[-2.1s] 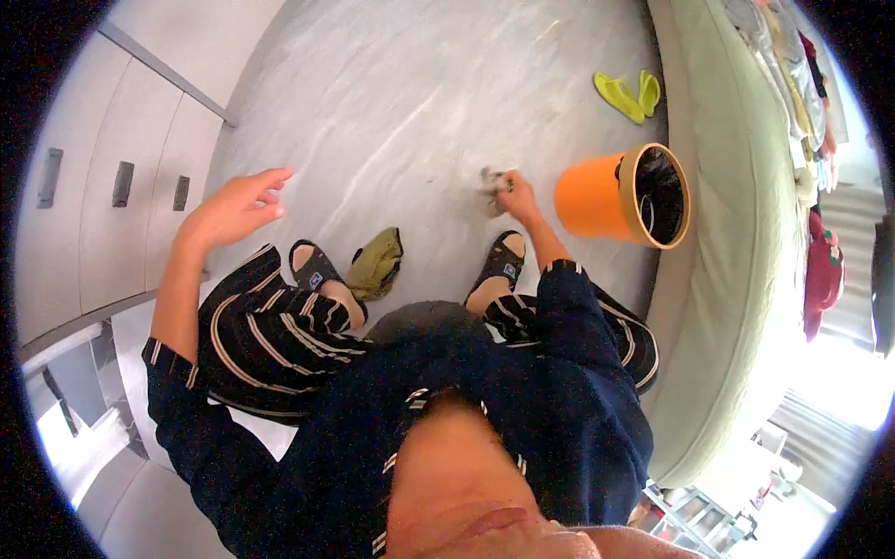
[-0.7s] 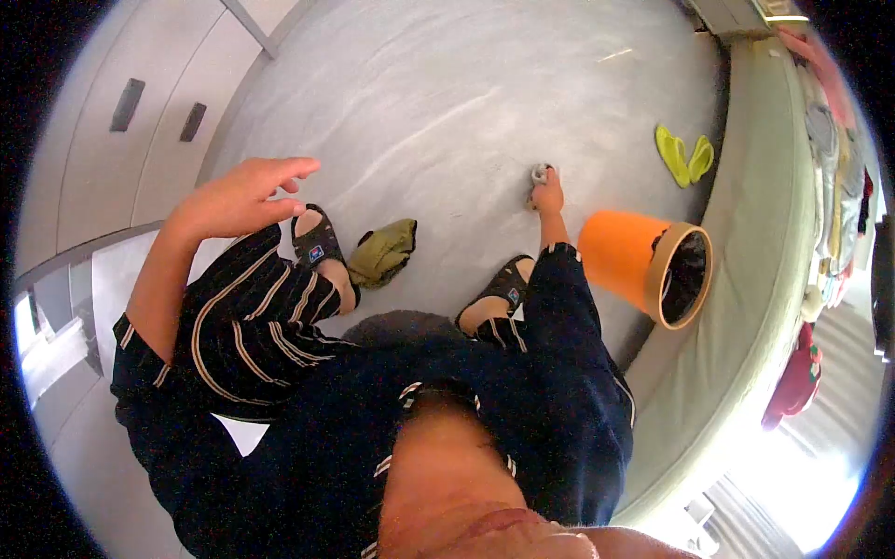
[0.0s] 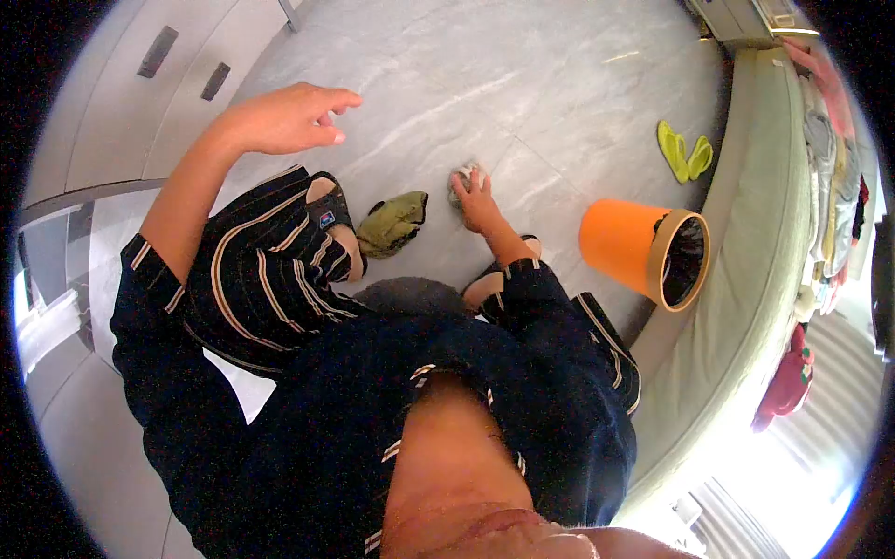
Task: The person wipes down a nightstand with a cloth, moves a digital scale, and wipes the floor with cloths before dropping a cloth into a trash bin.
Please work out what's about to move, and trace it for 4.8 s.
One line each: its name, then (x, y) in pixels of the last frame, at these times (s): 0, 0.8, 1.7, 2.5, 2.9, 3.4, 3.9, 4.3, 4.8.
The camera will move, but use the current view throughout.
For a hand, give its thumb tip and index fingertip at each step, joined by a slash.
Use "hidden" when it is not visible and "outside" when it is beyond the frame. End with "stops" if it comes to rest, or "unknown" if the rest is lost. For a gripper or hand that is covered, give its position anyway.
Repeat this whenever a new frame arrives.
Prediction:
small grey cloth: (463, 182) (432, 227) (773, 284) (699, 281) (704, 288) (716, 294) (577, 189) (465, 223) (460, 241)
left hand: (336, 136)/(354, 101) (320, 132)/(336, 102) (308, 125)/(322, 94) (312, 115)/(328, 83) (306, 113)/(322, 78) (305, 113)/(323, 76) (318, 116)/(340, 79) (311, 124)/(333, 90) (330, 140)/(355, 102)
right hand: (465, 206)/(455, 177) (435, 216)/(437, 205) (756, 285)/(767, 276) (728, 285)/(730, 287) (743, 298)/(743, 299) (749, 302)/(750, 303) (620, 178)/(619, 176) (466, 238)/(475, 216) (456, 244)/(459, 225)

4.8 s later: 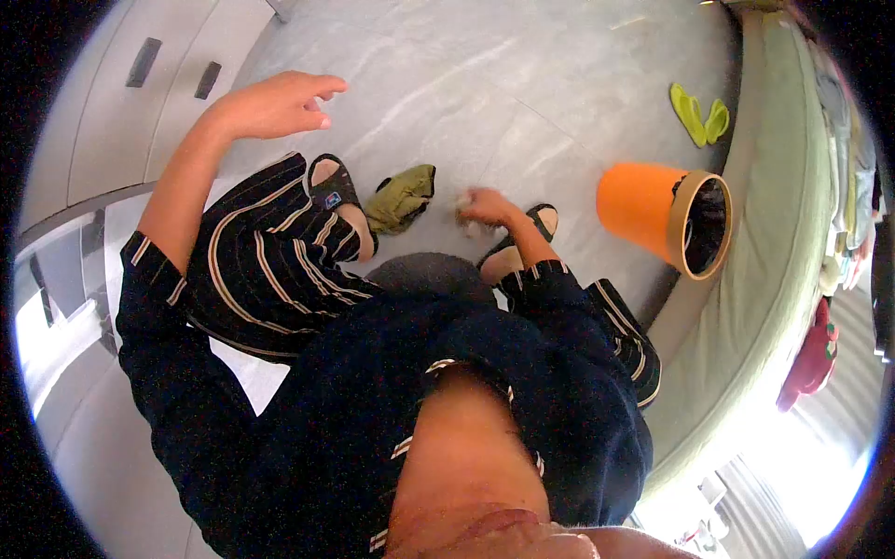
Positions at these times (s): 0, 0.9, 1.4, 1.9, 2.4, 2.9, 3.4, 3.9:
small grey cloth: (468, 212) (506, 72) (426, 80) (538, 129) (494, 25) (464, 121) (437, 181) (467, 196)
right hand: (463, 216)/(467, 197) (506, 76)/(516, 62) (442, 100)/(428, 82) (549, 138)/(550, 119) (484, 46)/(488, 35) (475, 150)/(460, 131) (443, 210)/(434, 184) (478, 206)/(468, 198)

